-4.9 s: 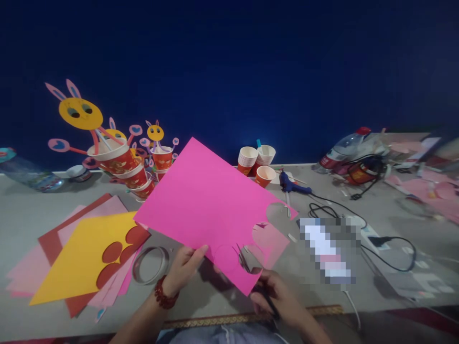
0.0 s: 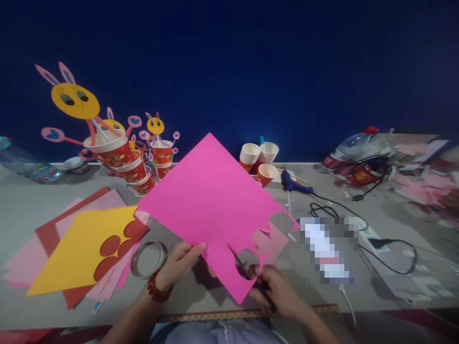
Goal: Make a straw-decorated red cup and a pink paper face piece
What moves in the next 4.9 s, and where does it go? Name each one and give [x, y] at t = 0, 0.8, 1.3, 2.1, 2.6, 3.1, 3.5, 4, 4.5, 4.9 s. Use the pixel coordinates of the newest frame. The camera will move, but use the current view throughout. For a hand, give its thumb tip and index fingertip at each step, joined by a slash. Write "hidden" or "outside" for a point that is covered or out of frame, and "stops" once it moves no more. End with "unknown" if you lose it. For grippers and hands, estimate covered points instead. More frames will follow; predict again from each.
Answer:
large bright pink paper sheet: [213, 205] [217, 207] [221, 208] [226, 208] [223, 206] [218, 205] [227, 209] [230, 211] [231, 211] [233, 214]
black-handled scissors: [252, 277] [253, 277] [253, 277] [246, 283] [253, 301] [252, 276] [243, 269] stops
left hand: [206, 243]/[208, 267] [204, 244]/[206, 262] [205, 244]/[206, 266] [202, 235]/[208, 228] [199, 232]/[202, 229] [195, 230]/[199, 228] [203, 238]/[206, 235] [204, 239]/[207, 235] stops
right hand: [243, 294]/[255, 294] [246, 294]/[262, 293] [251, 295]/[267, 296] [248, 302]/[258, 301] [275, 328]/[270, 322] [251, 293]/[268, 286] [241, 283]/[252, 288] [241, 288]/[256, 293] [241, 287]/[255, 286] [242, 287]/[255, 287]

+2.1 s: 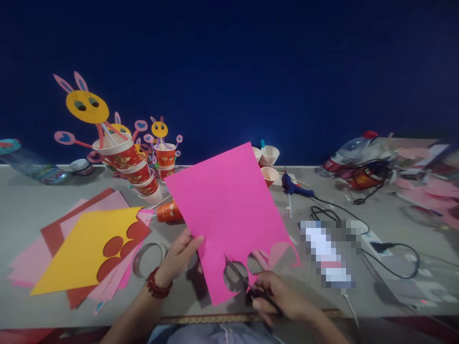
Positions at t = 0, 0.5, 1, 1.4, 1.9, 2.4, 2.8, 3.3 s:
large bright pink paper sheet: [228, 210] [225, 208] [220, 206] [229, 211] [231, 213] [233, 213] [234, 216] [237, 218]
black-handled scissors: [247, 285] [254, 302] [254, 278] [244, 271] stops
right hand: [249, 304]/[259, 303] [276, 329]/[272, 324] [253, 294]/[269, 288] [243, 284]/[253, 290] [242, 289]/[258, 295] [243, 287]/[256, 288] stops

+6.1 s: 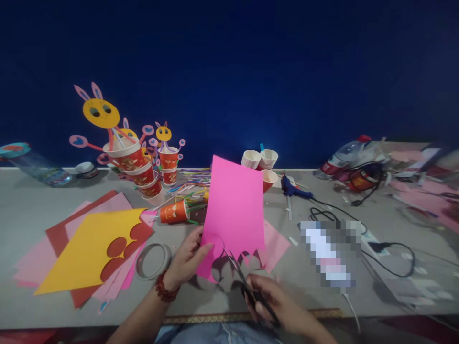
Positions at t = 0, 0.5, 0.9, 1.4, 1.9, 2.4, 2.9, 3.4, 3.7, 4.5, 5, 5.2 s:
large bright pink paper sheet: [235, 212] [242, 225] [245, 226] [248, 224] [249, 224] [250, 224] [246, 220] [251, 223] [258, 222] [260, 223] [254, 224] [251, 227]
black-handled scissors: [246, 284] [238, 272] [237, 267] [238, 268] [238, 267] [239, 266] [239, 263] [240, 263] [241, 262] stops
left hand: [210, 243]/[213, 229] [216, 250]/[221, 228] [218, 254]/[219, 223] [220, 253]/[214, 220] [220, 252]/[212, 218] [220, 253]/[213, 219] [218, 242]/[217, 242] [222, 244]/[221, 254] [224, 244]/[222, 255] stops
right hand: [252, 307]/[252, 303] [236, 282]/[244, 286] [238, 275]/[239, 280] [238, 275]/[245, 280] [241, 276]/[246, 281] [242, 275]/[251, 277] [232, 276]/[246, 275] [239, 277]/[248, 275] [246, 276]/[250, 274] [247, 277]/[254, 272] [244, 276]/[255, 270] [247, 276]/[257, 270]

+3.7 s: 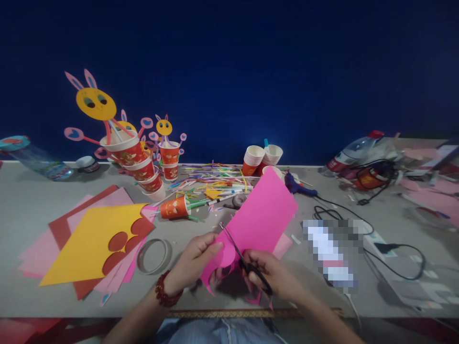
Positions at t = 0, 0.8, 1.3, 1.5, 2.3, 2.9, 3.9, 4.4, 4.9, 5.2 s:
large bright pink paper sheet: [261, 221] [263, 222] [256, 223] [253, 226] [252, 232] [255, 235] [256, 235] [259, 235] stops
left hand: [225, 243]/[223, 253] [228, 243]/[225, 255] [227, 243]/[224, 254] [228, 243]/[224, 254] [229, 245]/[222, 258] [229, 248]/[221, 260] [228, 246]/[222, 259] [205, 245]/[215, 244] [218, 238]/[221, 245] [220, 238]/[224, 252]
right hand: [248, 276]/[251, 273] [249, 277]/[255, 271] [246, 275]/[257, 269] [249, 276]/[259, 269] [244, 278]/[260, 268] [247, 280]/[261, 268] [250, 275]/[261, 262] [241, 269]/[254, 263] stops

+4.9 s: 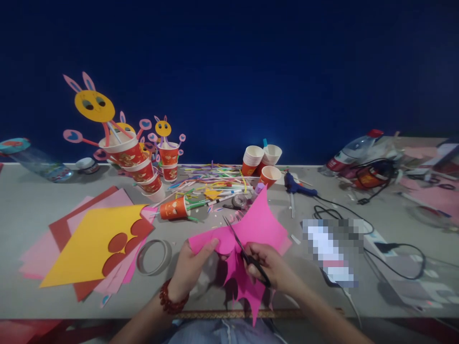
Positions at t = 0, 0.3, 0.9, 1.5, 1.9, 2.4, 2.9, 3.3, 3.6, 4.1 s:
left hand: [217, 238]/[220, 245] [219, 239]/[223, 253] [219, 239]/[222, 259] [219, 239]/[221, 260] [220, 238]/[222, 260] [220, 239]/[223, 259] [220, 240]/[222, 261] [219, 241]/[224, 259] [220, 241]/[222, 261] [221, 242]/[222, 262]
right hand: [245, 268]/[252, 264] [243, 269]/[253, 262] [248, 270]/[258, 260] [252, 268]/[258, 260] [251, 267]/[255, 262] [252, 266]/[259, 260] [247, 268]/[259, 259] [253, 268]/[260, 260] [256, 271]/[261, 260] [254, 272]/[260, 259]

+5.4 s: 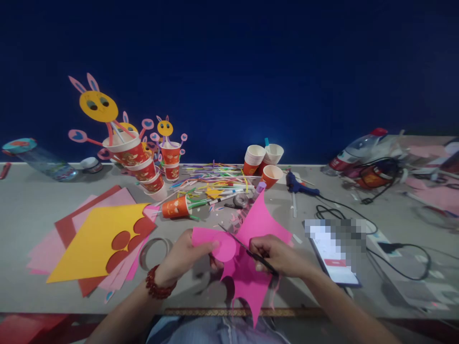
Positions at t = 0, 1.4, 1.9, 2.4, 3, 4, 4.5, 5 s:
large bright pink paper sheet: [257, 239] [258, 238] [258, 238] [261, 257] [264, 255] [269, 236] [104, 251] [104, 251]
black-handled scissors: [250, 252] [250, 253] [250, 252] [264, 237] [289, 224] [358, 229] [330, 218] [275, 228]
small rounded bright pink paper piece: hidden hidden [217, 245] [212, 244] [222, 240] [200, 264] [177, 267] [158, 269]
left hand: [224, 242]/[221, 257] [222, 242]/[220, 261] [221, 243]/[218, 262] [215, 240]/[214, 250] [226, 238]/[227, 233] [198, 264]/[212, 253] unknown
right hand: [249, 270]/[264, 257] [250, 270]/[265, 257] [249, 272]/[265, 256] [258, 248]/[269, 245] [289, 226]/[293, 222] [330, 225]/[347, 232] [306, 219]/[319, 223] [261, 235]/[265, 229]

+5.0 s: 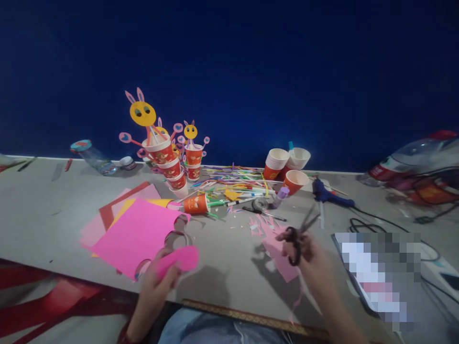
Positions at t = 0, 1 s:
black-handled scissors: [298, 235] [261, 223]
small rounded bright pink paper piece: [179, 260] [243, 230]
left hand: [177, 262]/[180, 262] [246, 235]/[239, 236]
right hand: [282, 241]/[287, 235] [249, 231]/[258, 226]

